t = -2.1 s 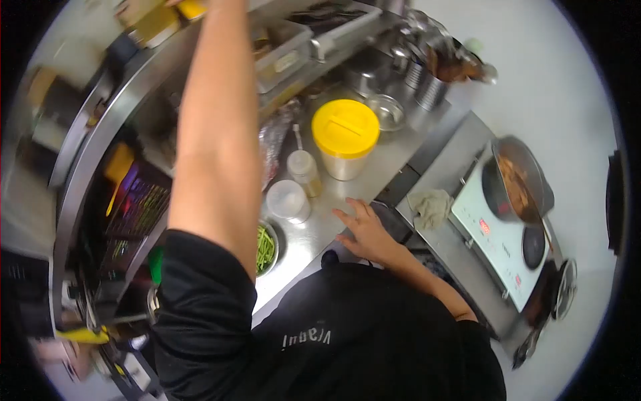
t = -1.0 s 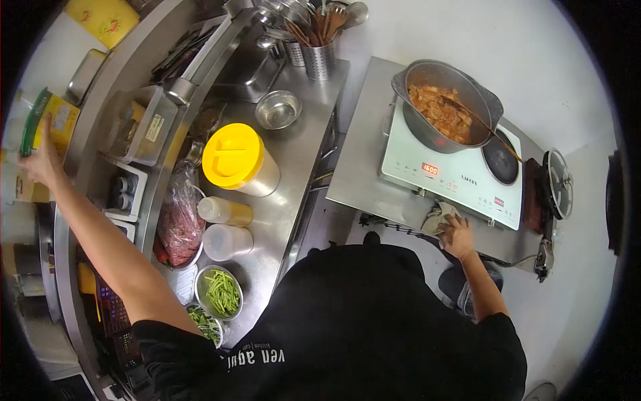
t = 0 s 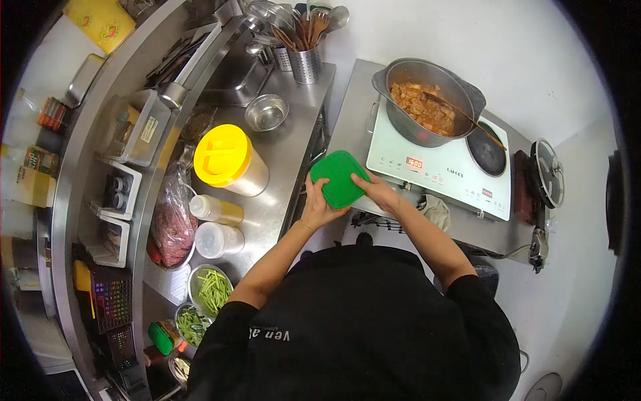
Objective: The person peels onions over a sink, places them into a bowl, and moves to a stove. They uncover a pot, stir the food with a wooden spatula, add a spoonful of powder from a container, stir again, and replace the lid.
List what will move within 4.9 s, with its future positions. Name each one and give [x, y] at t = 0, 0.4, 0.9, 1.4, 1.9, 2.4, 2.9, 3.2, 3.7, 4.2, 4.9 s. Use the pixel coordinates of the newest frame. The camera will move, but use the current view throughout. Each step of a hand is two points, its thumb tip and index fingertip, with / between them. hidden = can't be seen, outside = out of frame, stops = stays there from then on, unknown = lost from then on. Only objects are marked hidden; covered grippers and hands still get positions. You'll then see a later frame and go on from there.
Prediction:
green square lid: [339, 178] [351, 176] [316, 152] [284, 191] [290, 232] [288, 243] [247, 321] [204, 358] [196, 343] [186, 358] [243, 262]
orange plastic spoon: [182, 346] [182, 346] [182, 346] [182, 346] [182, 346] [182, 346] [182, 346] [182, 346] hidden hidden [259, 209]
left hand: [347, 202]/[329, 176] [357, 206]/[349, 162] [314, 161]/[308, 154] [232, 177]/[255, 171] [282, 185]/[286, 182] [291, 204]/[291, 198] [212, 313]/[212, 310] [184, 357]/[188, 358] [178, 335]/[175, 336] [172, 355]/[168, 358] [248, 217]/[227, 198]
right hand: [354, 171]/[350, 165] [368, 177]/[374, 176] [349, 145]/[344, 145] [362, 164]/[364, 162] [356, 174]/[360, 172] [340, 183]/[347, 180] [245, 293]/[244, 289] [230, 309]/[230, 305] [229, 269]/[232, 265] [241, 253]/[244, 248] [270, 212]/[264, 211]

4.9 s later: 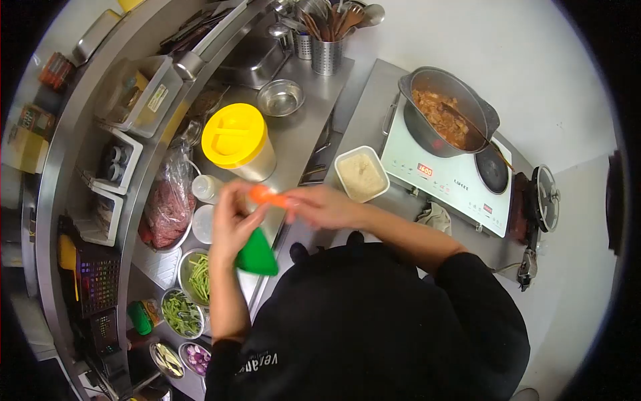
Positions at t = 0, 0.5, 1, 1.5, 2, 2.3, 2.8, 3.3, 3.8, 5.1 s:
green square lid: [255, 254] [330, 228] [336, 223] [332, 219] stops
orange plastic spoon: [271, 197] [360, 166] [371, 174] [434, 139] [457, 108] [469, 112] [357, 167] [373, 172] [475, 118] [361, 181]
left hand: [265, 206]/[245, 182] [349, 183]/[332, 161] [351, 182]/[348, 159] [350, 178]/[344, 153] stops
right hand: [291, 203]/[282, 201] [375, 176]/[373, 168] [382, 174]/[376, 172] [445, 144]/[435, 140] [462, 108]/[463, 109] [471, 122]/[470, 115] [370, 170]/[368, 164] [386, 171]/[379, 167] [475, 123]/[471, 119] [370, 183]/[371, 180]

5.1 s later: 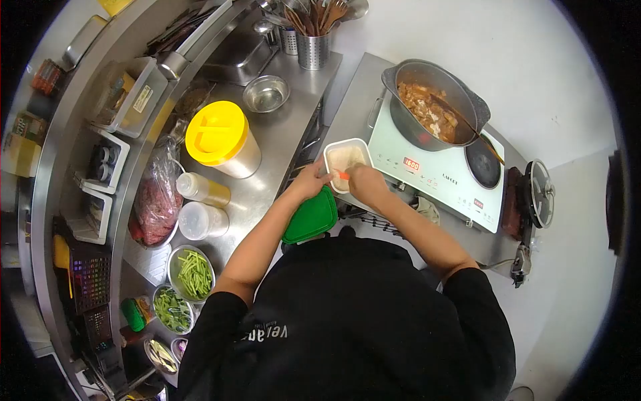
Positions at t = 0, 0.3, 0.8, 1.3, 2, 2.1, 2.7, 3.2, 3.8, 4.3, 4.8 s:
yellow powder container: [348, 163] [350, 164] [357, 165] [363, 164] [352, 165] [350, 167] [351, 166] [357, 166] [388, 174] [388, 174] [362, 172]
green square lid: [311, 216] [309, 215] [308, 216] [309, 217] [312, 215] [312, 215] [311, 215] [311, 218] [310, 150] [359, 155] [352, 163]
orange plastic spoon: [343, 175] [350, 172] [372, 155] [443, 99] [395, 113] [355, 155] [352, 172] [414, 129] [457, 133] [433, 138] [379, 153]
left hand: [333, 175]/[327, 149] [335, 175]/[326, 149] [333, 175]/[328, 150] [333, 175]/[327, 149] [332, 175]/[324, 150] [331, 175]/[323, 149] [331, 175]/[324, 149] [332, 175]/[325, 154] [309, 145]/[283, 151] [367, 173]/[351, 163] [353, 196]/[347, 184]
right hand: [352, 177]/[352, 175] [362, 170]/[356, 167] [391, 156]/[381, 154] [452, 102]/[450, 101] [419, 124]/[412, 113] [377, 151]/[369, 145] [370, 168]/[362, 164] [432, 131]/[423, 126] [475, 145]/[474, 127] [428, 150]/[426, 157] [368, 165]/[377, 166]

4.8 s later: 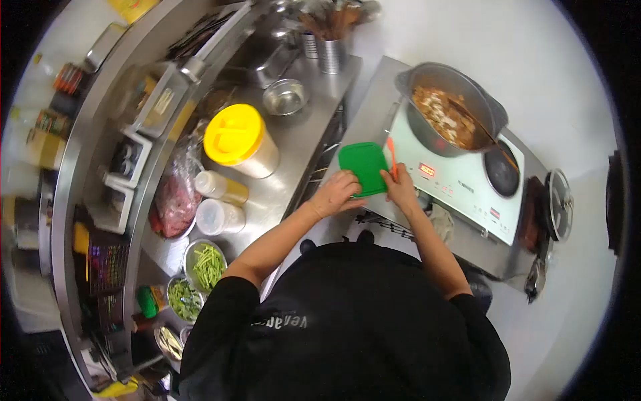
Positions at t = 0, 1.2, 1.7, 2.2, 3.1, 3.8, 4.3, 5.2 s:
yellow powder container: [363, 176] [347, 166] [349, 167] [333, 183] [82, 90] hidden hidden hidden
green square lid: [364, 167] [347, 160] [347, 159] [329, 179] hidden hidden hidden hidden
orange plastic spoon: [393, 157] [364, 132] [359, 140] [356, 146] [297, 132] [181, 186] [187, 221] [162, 265]
left hand: [362, 200]/[357, 188] [345, 159]/[330, 152] [350, 182]/[343, 175] [335, 187]/[316, 175] [30, 99]/[53, 89] [80, 151]/[60, 145] [181, 236]/[181, 226] [158, 277]/[157, 272]
right hand: [381, 170]/[391, 171] [373, 144]/[372, 140] [371, 152]/[366, 136] [359, 160]/[353, 150] [295, 151]/[289, 151] [181, 191]/[184, 203] [191, 232]/[191, 230] [208, 250]/[210, 251]

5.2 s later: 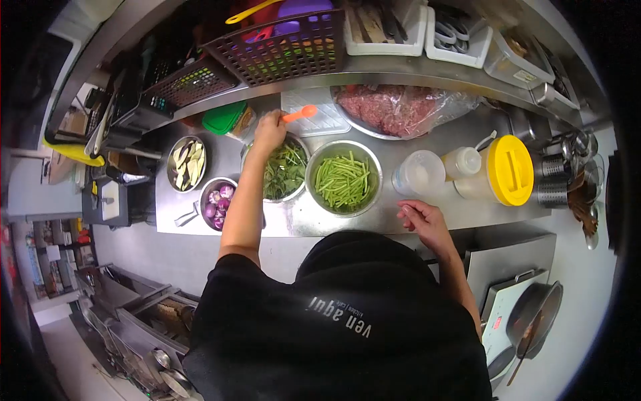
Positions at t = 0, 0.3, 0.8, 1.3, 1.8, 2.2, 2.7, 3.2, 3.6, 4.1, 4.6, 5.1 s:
orange plastic spoon: [298, 114] [312, 115] [317, 121] [332, 132] stops
beige cloth: [453, 346] [453, 346] [453, 346] [450, 336] [538, 285] [559, 272] [544, 278] stops
wooden spatula: [526, 344] [526, 344] [526, 344] [526, 344] [532, 342] [547, 343] [523, 356] [535, 334] [522, 351] [542, 349] [541, 336] [532, 345]
left hand: [281, 118]/[285, 112] [300, 115]/[298, 113] [310, 125]/[299, 120] [478, 329]/[487, 322] [542, 312]/[557, 300] [563, 297]/[568, 274] [562, 288]/[561, 273] stops
right hand: [406, 206]/[399, 203] [438, 217]/[431, 213] [468, 246]/[464, 239] [460, 345]/[469, 347] [523, 369]/[527, 368] [545, 362]/[544, 361] [525, 369]/[528, 367] [542, 347]/[542, 347] [530, 371]/[528, 370] [542, 367]/[540, 366] [541, 359]/[539, 359] [537, 356]/[536, 357]

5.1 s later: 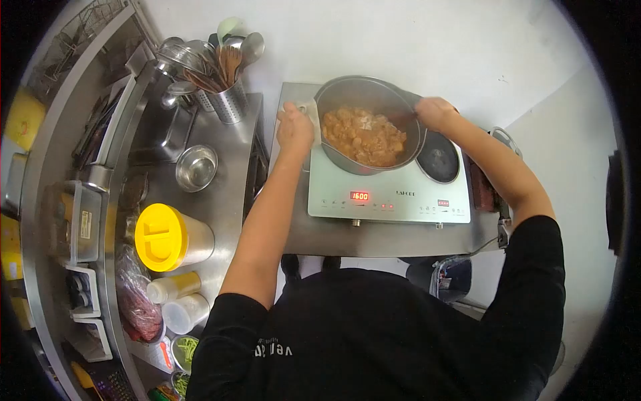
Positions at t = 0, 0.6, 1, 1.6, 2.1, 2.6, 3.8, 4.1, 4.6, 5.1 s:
wooden spatula: [409, 117] [397, 119] [389, 159] [405, 119] [363, 95] [412, 146] [381, 127] [411, 110] [370, 103] [412, 132]
right hand: [421, 114]/[424, 114] [416, 114]/[423, 112] [402, 158]/[401, 160] [422, 122]/[424, 124] [380, 99]/[372, 92] [432, 142]/[442, 149] [402, 138]/[400, 138] [428, 113]/[428, 114] [387, 109]/[385, 106] [429, 125]/[435, 126]

